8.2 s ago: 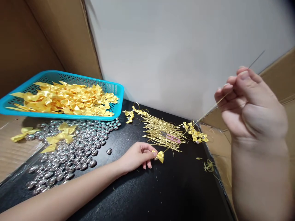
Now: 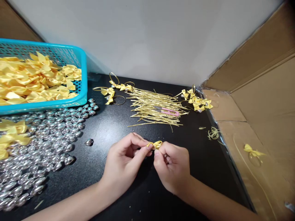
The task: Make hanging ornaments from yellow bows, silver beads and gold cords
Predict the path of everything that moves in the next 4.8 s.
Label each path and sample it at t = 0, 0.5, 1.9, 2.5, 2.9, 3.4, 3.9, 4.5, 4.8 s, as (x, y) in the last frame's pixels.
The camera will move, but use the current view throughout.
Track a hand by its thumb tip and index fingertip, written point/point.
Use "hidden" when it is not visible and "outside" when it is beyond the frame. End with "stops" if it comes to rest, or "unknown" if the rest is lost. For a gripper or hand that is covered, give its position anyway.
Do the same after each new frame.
yellow bow with silver bead: (156, 145) (156, 145) (156, 145) (155, 146) (149, 141) (154, 148) (154, 147) (159, 152) (163, 164)
needle with gold thread: hidden hidden hidden hidden (152, 149) (154, 154) (161, 159) (160, 140) (160, 147)
left hand: (149, 147)/(149, 151) (149, 147)/(150, 151) (147, 149)/(149, 154) (146, 154)/(154, 160) (139, 147)/(144, 151) (144, 153)/(148, 159) (145, 149)/(148, 157) (153, 153)/(150, 158) (157, 160)/(152, 166)
right hand: (160, 152)/(168, 167) (160, 151)/(168, 167) (159, 153)/(169, 166) (158, 153)/(157, 167) (157, 157)/(154, 165) (153, 150)/(160, 154) (156, 142)/(157, 143) (158, 142)/(156, 145) (161, 132)/(161, 133)

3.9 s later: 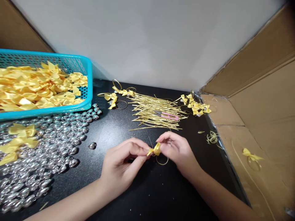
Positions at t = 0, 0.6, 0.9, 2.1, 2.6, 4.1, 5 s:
yellow bow with silver bead: (154, 150) (159, 156) (163, 166) (161, 159) (158, 151) (154, 150) (143, 146)
needle with gold thread: (160, 163) (160, 144) (160, 150) (213, 117) (207, 85) (192, 94) (185, 111)
left hand: (146, 153)/(148, 160) (153, 156)/(151, 161) (157, 163)/(152, 168) (159, 156)/(160, 158) (157, 149)/(156, 152) (159, 156)/(154, 152) (144, 144)/(149, 139)
right hand: (156, 146)/(158, 147) (157, 146)/(156, 148) (161, 137)/(160, 137) (268, 75)/(286, 68) outside (225, 35)/(236, 29) (214, 70)/(220, 64)

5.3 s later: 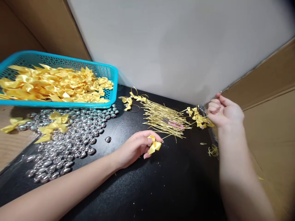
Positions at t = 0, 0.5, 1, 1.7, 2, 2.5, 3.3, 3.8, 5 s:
yellow bow with silver bead: (154, 145) (159, 151) (153, 154) (158, 161) (160, 166) (157, 155) (145, 164) (139, 170) (147, 191)
needle with gold thread: (190, 123) (190, 129) (182, 131) (184, 135) (185, 138) (189, 131) (175, 128) (155, 138) (152, 157)
left hand: (156, 141)/(161, 143) (156, 148)/(162, 149) (158, 144)/(157, 155) (160, 157)/(170, 158) (162, 163)/(170, 168) (160, 152)/(159, 148) (139, 161)/(142, 156) (135, 194)/(143, 173) (141, 203)/(149, 197)
right hand: (217, 98)/(221, 95) (220, 97)/(224, 97) (207, 100)/(210, 101) (208, 103)/(211, 103) (208, 104)/(212, 103) (222, 98)/(227, 96) (210, 97)/(210, 96) (169, 104)/(169, 104) unknown

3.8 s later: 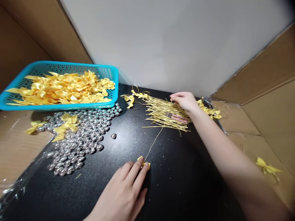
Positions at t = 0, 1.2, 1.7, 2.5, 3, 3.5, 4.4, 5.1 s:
yellow bow with silver bead: (144, 163) (154, 181) (154, 185) stops
needle with gold thread: (159, 133) (156, 149) stops
short gold cord: hidden hidden hidden hidden hidden (146, 121) (153, 105) (142, 156)
left hand: (141, 185)/(149, 166) (147, 193)/(155, 188) (142, 163)/(144, 159) (145, 126)/(143, 129) (138, 123)/(135, 126) (125, 130)/(123, 129) (139, 161)/(140, 132) (128, 159)/(130, 134)

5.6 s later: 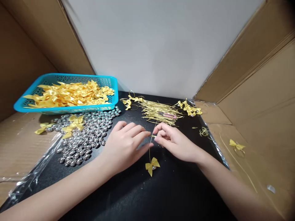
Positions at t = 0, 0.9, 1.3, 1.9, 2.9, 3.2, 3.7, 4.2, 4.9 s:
short gold cord: (153, 136) (154, 130) (153, 134) (152, 136) (149, 142) (148, 142) (144, 149) (150, 137) (149, 137)
left hand: (151, 139)/(148, 137) (147, 135)/(145, 140) (148, 135)/(147, 137) (147, 138)/(146, 141) (147, 141)/(143, 142) (146, 139)/(141, 140) (142, 142)/(145, 144) (145, 139)/(141, 140) (147, 140)/(142, 142)
right hand: (154, 139)/(155, 137) (160, 138)/(160, 140) (154, 139)/(160, 140) (153, 142)/(156, 141) (154, 140)/(151, 143) (158, 143)/(152, 140) (135, 175)/(145, 162) (162, 139)/(157, 141) (155, 140)/(157, 141)

